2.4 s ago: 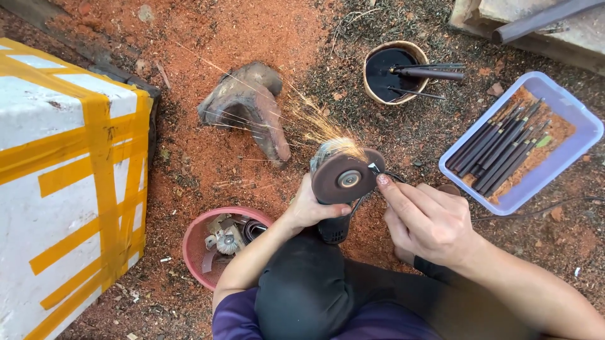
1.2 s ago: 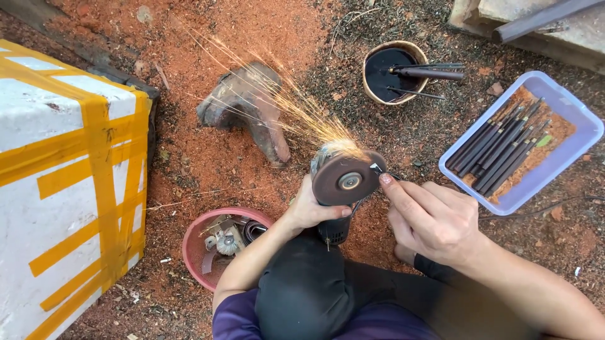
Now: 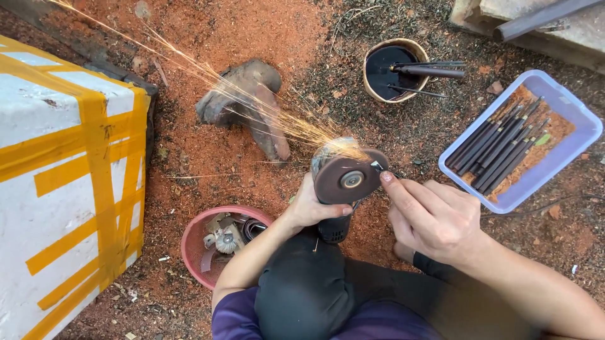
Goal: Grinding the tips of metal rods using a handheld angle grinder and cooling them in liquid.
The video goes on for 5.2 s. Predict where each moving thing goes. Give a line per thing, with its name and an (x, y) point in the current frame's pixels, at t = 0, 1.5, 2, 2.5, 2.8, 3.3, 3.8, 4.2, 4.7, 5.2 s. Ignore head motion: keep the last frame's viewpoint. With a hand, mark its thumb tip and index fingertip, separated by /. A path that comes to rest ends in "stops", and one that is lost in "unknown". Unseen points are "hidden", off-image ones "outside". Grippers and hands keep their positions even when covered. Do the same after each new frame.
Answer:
angle grinder: (345, 187) (342, 186) (331, 184) (327, 184) (324, 184) (312, 180) (316, 180) stops
thin metal rod with flat tip: (384, 174) (386, 188) (437, 194) (435, 183) (400, 87) (383, 83) (418, 84) (418, 84) hidden hidden
thin metal rod with flat tip: (417, 91) (417, 91) (417, 91) (417, 91) (417, 91) (417, 91) (417, 91) (417, 91) (408, 78) (416, 110)
thin dark metal rod: hidden hidden hidden hidden hidden hidden (422, 66) (416, 61) (424, 59) (435, 57)
left hand: (352, 210)/(352, 174) (350, 209)/(348, 177) (354, 209)/(345, 180) (349, 208)/(345, 185) (350, 209)/(342, 185) (335, 201)/(333, 183) (332, 201)/(336, 172) (332, 201)/(334, 174) (336, 202)/(336, 185) (339, 205)/(339, 185)
right hand: (400, 197)/(386, 183) (403, 213)/(386, 196) (443, 193)/(443, 176) (433, 186)/(435, 182) (407, 92)/(404, 87) (382, 80)/(382, 83) (437, 70)/(439, 62) (442, 67)/(442, 63) (423, 71)/(421, 70) (444, 122)/(436, 112)

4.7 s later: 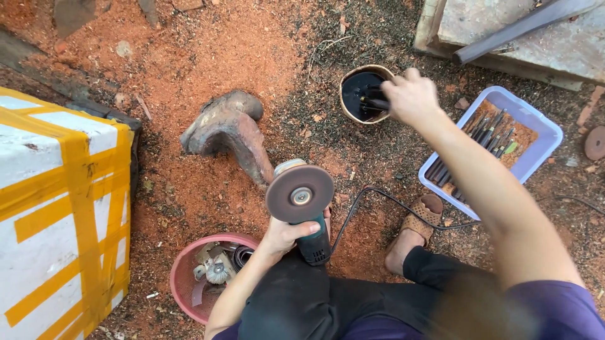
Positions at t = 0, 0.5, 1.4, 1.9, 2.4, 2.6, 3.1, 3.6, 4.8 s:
angle grinder: (302, 208) (305, 208) (306, 208) (307, 209) (314, 207) (320, 207) stops
thin metal rod with flat tip: (380, 104) (387, 137) (408, 196) (399, 198) (371, 189) (360, 196) stops
left hand: (322, 227)/(322, 210) (326, 229)/(324, 210) (326, 230)/(326, 209) (329, 230)/(328, 209) (334, 231)/(324, 199) (337, 235)/(330, 202) (336, 227)/(330, 197) stops
right hand: (394, 95)/(393, 93) (417, 143)/(408, 135) (405, 184)/(401, 178) (395, 194)/(394, 187) (389, 200)/(377, 194) (382, 207)/(368, 200) (376, 211)/(360, 204) stops

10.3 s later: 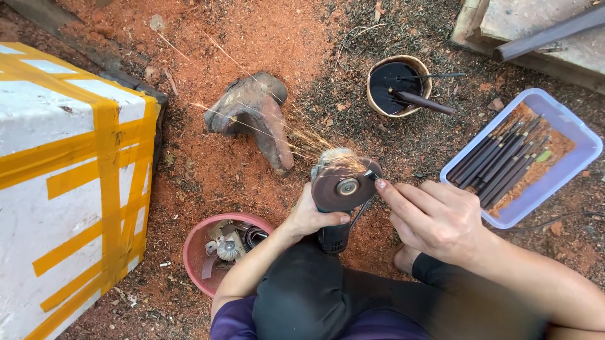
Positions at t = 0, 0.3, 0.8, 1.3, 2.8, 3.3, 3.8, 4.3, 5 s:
angle grinder: (340, 195) (340, 195) (340, 195) (341, 195) (341, 196) (339, 193) (322, 187) (315, 186) (325, 190)
thin metal rod with flat tip: (379, 182) (379, 181) (378, 181) (380, 181) (380, 180) (384, 185) (391, 85) (422, 103) (422, 103)
thin metal rod with flat tip: hidden hidden hidden hidden hidden hidden hidden (396, 77) (422, 165)
left hand: (353, 221)/(352, 192) (351, 218)/(350, 189) (352, 217)/(350, 185) (354, 228)/(353, 196) (351, 218)/(350, 186) (353, 224)/(352, 195) (339, 209)/(340, 194) (334, 207)/(335, 191) (341, 214)/(343, 195)
right hand: (394, 207)/(381, 190) (395, 207)/(382, 190) (394, 207)/(381, 189) (396, 205)/(382, 190) (396, 204)/(383, 190) (405, 214)/(391, 204) (402, 92)/(400, 92) (411, 86)/(400, 76) (433, 164)/(423, 160)

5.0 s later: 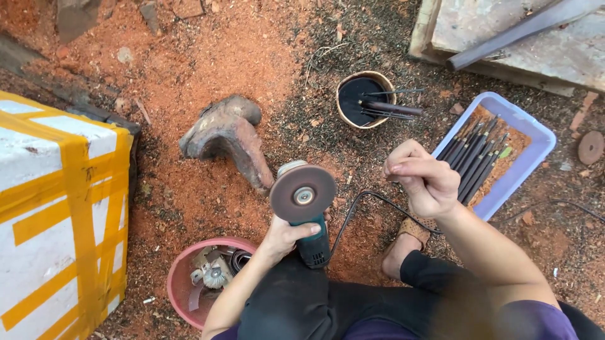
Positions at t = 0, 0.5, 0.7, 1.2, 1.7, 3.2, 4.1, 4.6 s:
thin metal rod with flat tip: (391, 176) (397, 191) (398, 189) (398, 171) (400, 181) (339, 180) stops
right hand: (401, 173)/(392, 170) (405, 183)/(395, 187) (406, 181)/(396, 185) (410, 179)/(403, 169) (410, 183)/(404, 167) (363, 192)/(341, 189) (365, 196)/(340, 190) (369, 198)/(344, 193)

